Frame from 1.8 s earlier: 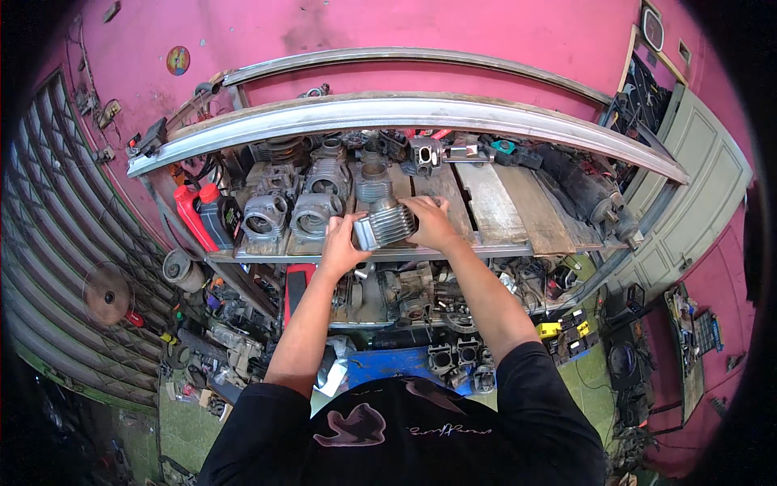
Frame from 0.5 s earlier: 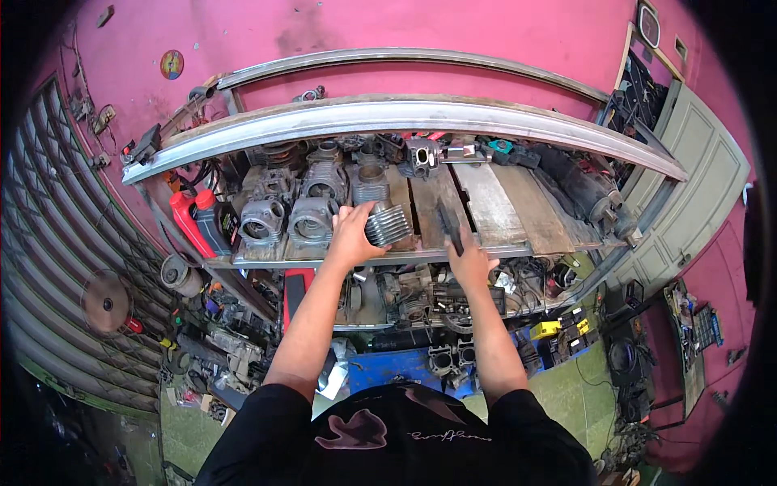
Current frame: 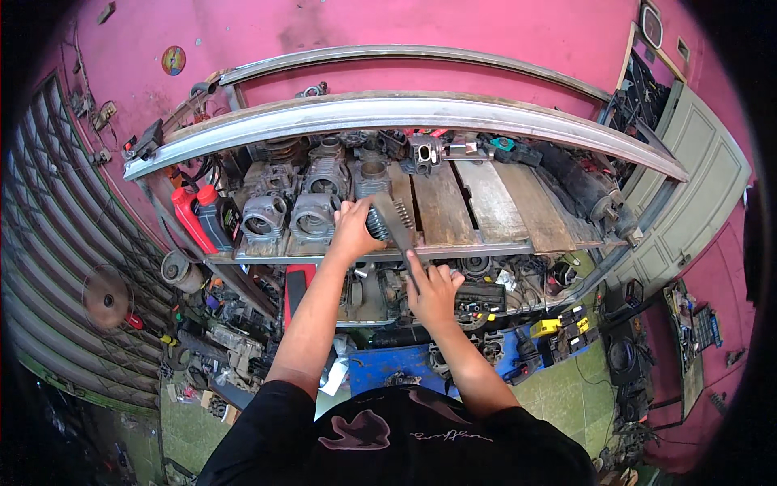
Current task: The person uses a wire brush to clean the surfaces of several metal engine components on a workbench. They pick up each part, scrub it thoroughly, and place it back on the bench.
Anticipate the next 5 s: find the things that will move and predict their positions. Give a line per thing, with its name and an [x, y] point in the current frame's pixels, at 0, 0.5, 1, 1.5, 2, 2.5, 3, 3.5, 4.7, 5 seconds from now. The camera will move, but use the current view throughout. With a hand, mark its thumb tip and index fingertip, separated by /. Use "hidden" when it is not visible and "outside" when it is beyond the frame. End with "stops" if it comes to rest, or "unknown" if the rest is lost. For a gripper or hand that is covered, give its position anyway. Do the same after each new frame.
dark long-handled wire brush: [397, 233] [407, 236] [398, 234] [414, 232] [412, 221] [392, 215] [437, 221] hidden [444, 224] [458, 225]
right hand: [412, 276]/[414, 248] [418, 273]/[422, 245] [414, 275]/[417, 247] [416, 266]/[423, 237] [416, 255]/[422, 225] [400, 260]/[404, 231] [445, 254]/[444, 230] [413, 238]/[407, 197] [455, 250]/[463, 228] [456, 249]/[472, 231]

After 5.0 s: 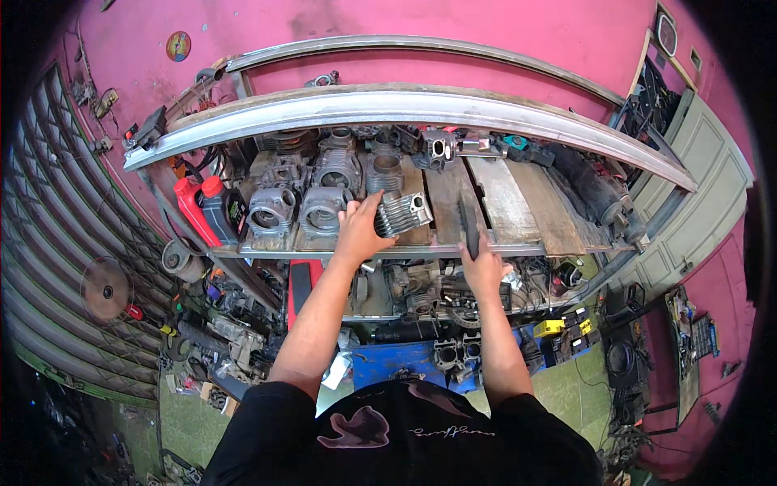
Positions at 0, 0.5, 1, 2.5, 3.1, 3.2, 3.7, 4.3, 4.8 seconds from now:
dark long-handled wire brush: [470, 224] [415, 233] [430, 232] [435, 204] [443, 197] [450, 200] [431, 186] [439, 199] [445, 209]
right hand: [468, 248]/[483, 231] [418, 283]/[428, 251] [426, 278]/[434, 247] [434, 246]/[443, 217] [442, 231]/[455, 206] [448, 225]/[460, 202] [424, 226]/[422, 198] [408, 236]/[405, 200] [452, 235]/[466, 218]

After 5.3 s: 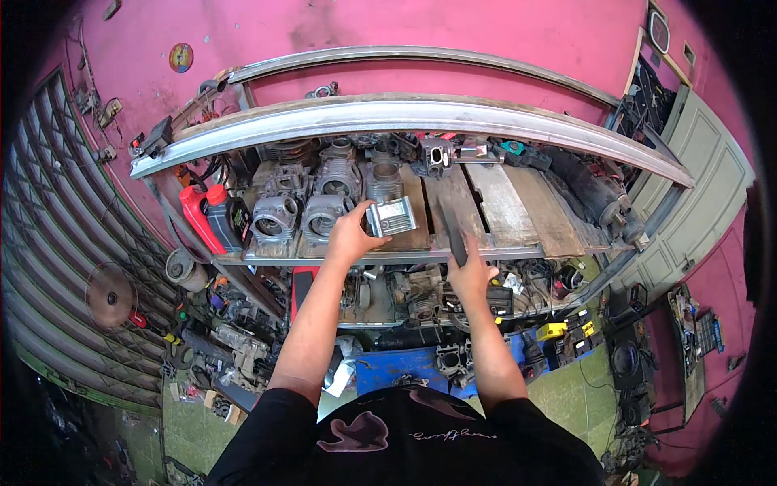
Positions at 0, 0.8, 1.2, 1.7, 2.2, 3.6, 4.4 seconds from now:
dark long-handled wire brush: [454, 233] [410, 223] [402, 220] [410, 207] [433, 242] [408, 240] [417, 235]
left hand: [387, 238]/[372, 204] [388, 230]/[371, 195] [388, 233]/[376, 198] [389, 229]/[369, 195] [383, 211]/[357, 199] [385, 202]/[370, 208] [384, 196]/[371, 207]
right hand: [452, 253]/[465, 231] [414, 266]/[419, 233] [405, 264]/[412, 229] [414, 251]/[419, 218] [426, 286]/[441, 257] [399, 281]/[415, 253] [406, 272]/[427, 246]

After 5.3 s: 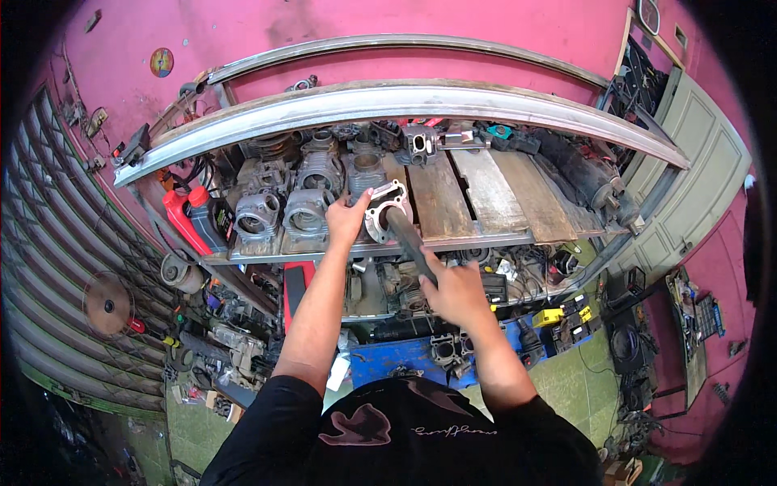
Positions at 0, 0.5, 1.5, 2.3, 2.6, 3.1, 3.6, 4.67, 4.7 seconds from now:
finned metal engine cylinder: [387, 211] [388, 211] [388, 212] [395, 208] [404, 210] [399, 211] [394, 208] stops
dark long-handled wire brush: [410, 243] [414, 222] [404, 214] [421, 215] [430, 218] [430, 221] [460, 220] hidden hidden
left hand: [372, 191]/[356, 200] [374, 196]/[360, 200] [377, 195]/[354, 200] [381, 197]/[360, 203] [396, 197]/[368, 203] [390, 198]/[363, 200] [380, 198]/[356, 204] [386, 221]/[367, 212] [385, 223]/[365, 211]
right hand: [424, 279]/[426, 246] [429, 232]/[422, 223] [417, 222]/[406, 205] [437, 222]/[434, 208] [438, 216]/[436, 216] [439, 215]/[433, 224] [488, 223]/[486, 228] [421, 215]/[386, 185] [420, 216]/[386, 185]

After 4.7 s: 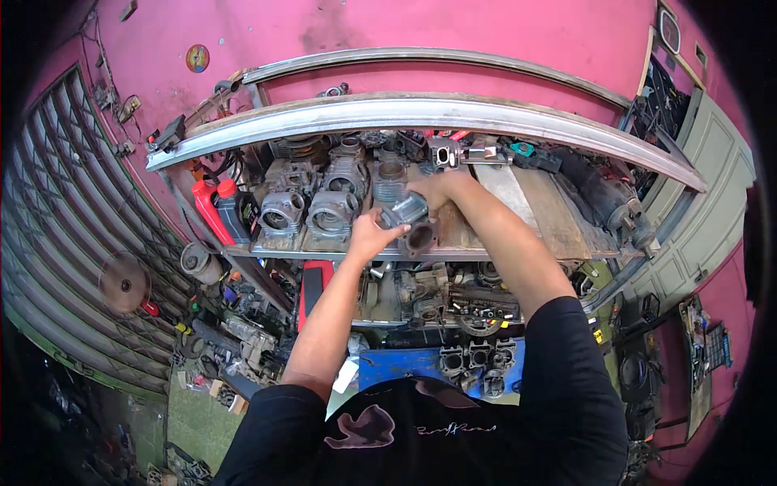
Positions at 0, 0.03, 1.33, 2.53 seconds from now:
finned metal engine cylinder: [409, 217] [411, 218] [388, 234] [387, 222]
left hand: [404, 228]/[387, 218] [403, 229]/[385, 217] [376, 246]/[370, 221] [375, 229]/[370, 208]
right hand: [439, 224]/[407, 193] [438, 225]/[407, 194] [406, 245]/[401, 222] [400, 229]/[398, 206]

